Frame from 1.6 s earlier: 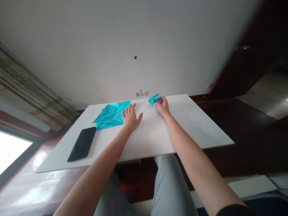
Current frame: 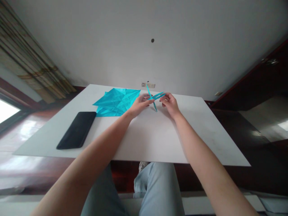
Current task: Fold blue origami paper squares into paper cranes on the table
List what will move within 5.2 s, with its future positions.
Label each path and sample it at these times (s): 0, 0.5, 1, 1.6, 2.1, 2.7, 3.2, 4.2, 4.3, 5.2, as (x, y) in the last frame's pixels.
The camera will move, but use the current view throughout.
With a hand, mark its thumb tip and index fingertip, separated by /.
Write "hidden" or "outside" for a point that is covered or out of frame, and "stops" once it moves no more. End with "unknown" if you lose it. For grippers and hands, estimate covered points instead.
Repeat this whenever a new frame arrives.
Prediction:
blue origami paper: (154, 98) (153, 98) (154, 99) (152, 97) (152, 97) (157, 100) (154, 98) (148, 98) (148, 98) (152, 95)
left hand: (154, 100)/(153, 97) (152, 96)/(151, 99) (155, 98)/(152, 99) (158, 101)/(155, 101) (158, 103)/(156, 102) (158, 108)/(154, 100) unknown
right hand: (159, 98)/(161, 97) (155, 99)/(157, 100) (150, 104)/(154, 101) (155, 99)/(156, 99) (156, 99)/(156, 101) (156, 103)/(158, 101) (156, 103)/(157, 96) (151, 107)/(152, 98) (151, 107)/(150, 101) (154, 100)/(154, 100)

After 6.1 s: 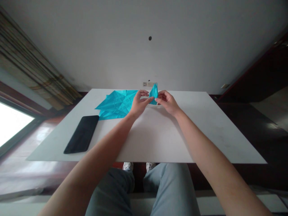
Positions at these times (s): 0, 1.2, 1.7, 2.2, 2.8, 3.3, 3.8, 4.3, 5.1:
blue origami paper: (154, 94) (156, 97) (145, 91) (149, 92) (153, 95) (156, 94) stops
left hand: (155, 97)/(147, 95) (159, 104)/(156, 99) (149, 91)/(144, 91) (154, 95)/(141, 88) (155, 99)/(147, 87) (156, 100)/(151, 95) (154, 97)/(149, 93) (154, 96)/(150, 97) (155, 98)/(152, 99)
right hand: (154, 100)/(158, 96) (159, 92)/(163, 95) (155, 99)/(158, 97) (155, 98)/(159, 100) (155, 97)/(159, 94) (163, 89)/(157, 91) (157, 92)/(159, 94) (155, 95)/(160, 91) (155, 96)/(158, 94)

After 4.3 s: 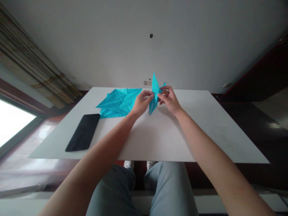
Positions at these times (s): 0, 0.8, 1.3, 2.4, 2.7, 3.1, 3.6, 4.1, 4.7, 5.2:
left hand: (156, 94)/(151, 95) (157, 96)/(153, 97) (156, 97)/(151, 96) (159, 103)/(153, 92) (157, 97)/(152, 94) (158, 98)/(153, 96) (158, 100)/(153, 95) (157, 97)/(151, 91) (155, 94)/(152, 89) (154, 91)/(149, 94)
right hand: (157, 94)/(161, 89) (156, 95)/(159, 92) (155, 97)/(161, 96) (156, 94)/(157, 94) (151, 105)/(155, 93) (156, 95)/(158, 96) (162, 88)/(165, 91) (160, 92)/(163, 93) (157, 98)/(162, 97) (161, 94)/(165, 85)

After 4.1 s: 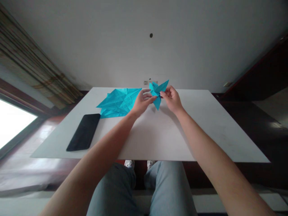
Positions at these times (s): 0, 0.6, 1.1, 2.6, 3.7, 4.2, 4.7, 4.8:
left hand: (157, 96)/(151, 91) (154, 93)/(151, 89) (153, 90)/(149, 93) (157, 94)/(154, 96) (156, 95)/(148, 94) (151, 89)/(147, 92) (156, 97)/(153, 96) (157, 98)/(153, 97)
right hand: (160, 92)/(163, 92) (156, 98)/(162, 96) (160, 94)/(164, 84) (151, 103)/(158, 99) (156, 96)/(161, 93) (156, 97)/(159, 92) (156, 97)/(160, 88) (155, 97)/(159, 90)

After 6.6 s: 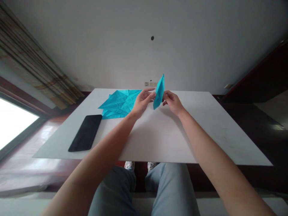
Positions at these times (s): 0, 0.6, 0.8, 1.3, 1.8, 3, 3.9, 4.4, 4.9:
left hand: (155, 93)/(154, 90) (158, 99)/(157, 93) (158, 97)/(154, 94) (159, 96)/(150, 97) (158, 96)/(151, 96) (154, 92)/(149, 88) (154, 99)/(151, 90) (152, 96)/(151, 92) (152, 95)/(152, 93)
right hand: (160, 94)/(161, 97) (158, 95)/(159, 97) (158, 97)/(160, 96) (160, 97)/(164, 92) (157, 99)/(162, 98) (157, 100)/(161, 86) (160, 98)/(166, 86) (159, 98)/(163, 96) (158, 101)/(159, 96)

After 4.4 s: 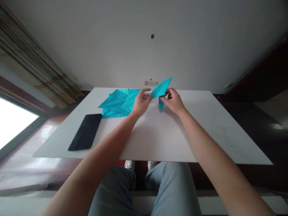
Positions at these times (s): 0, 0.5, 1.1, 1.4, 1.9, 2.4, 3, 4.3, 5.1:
blue origami paper: (162, 91) (160, 92) (158, 91) (157, 90) (156, 90) (158, 89) (159, 94) (159, 85) (159, 95)
left hand: (153, 95)/(151, 91) (153, 94)/(152, 92) (148, 92)/(146, 91) (145, 91)/(144, 89) (141, 89)/(138, 86) (149, 98)/(146, 90) (156, 107)/(154, 100) (145, 100)/(152, 95) (148, 92)/(145, 98)
right hand: (159, 97)/(163, 95) (158, 100)/(160, 95) (160, 98)/(161, 97) (164, 98)/(166, 98) (167, 96)/(172, 97) (172, 95)/(170, 94) (172, 95)/(168, 94) (176, 90)/(176, 85) (173, 90)/(171, 86)

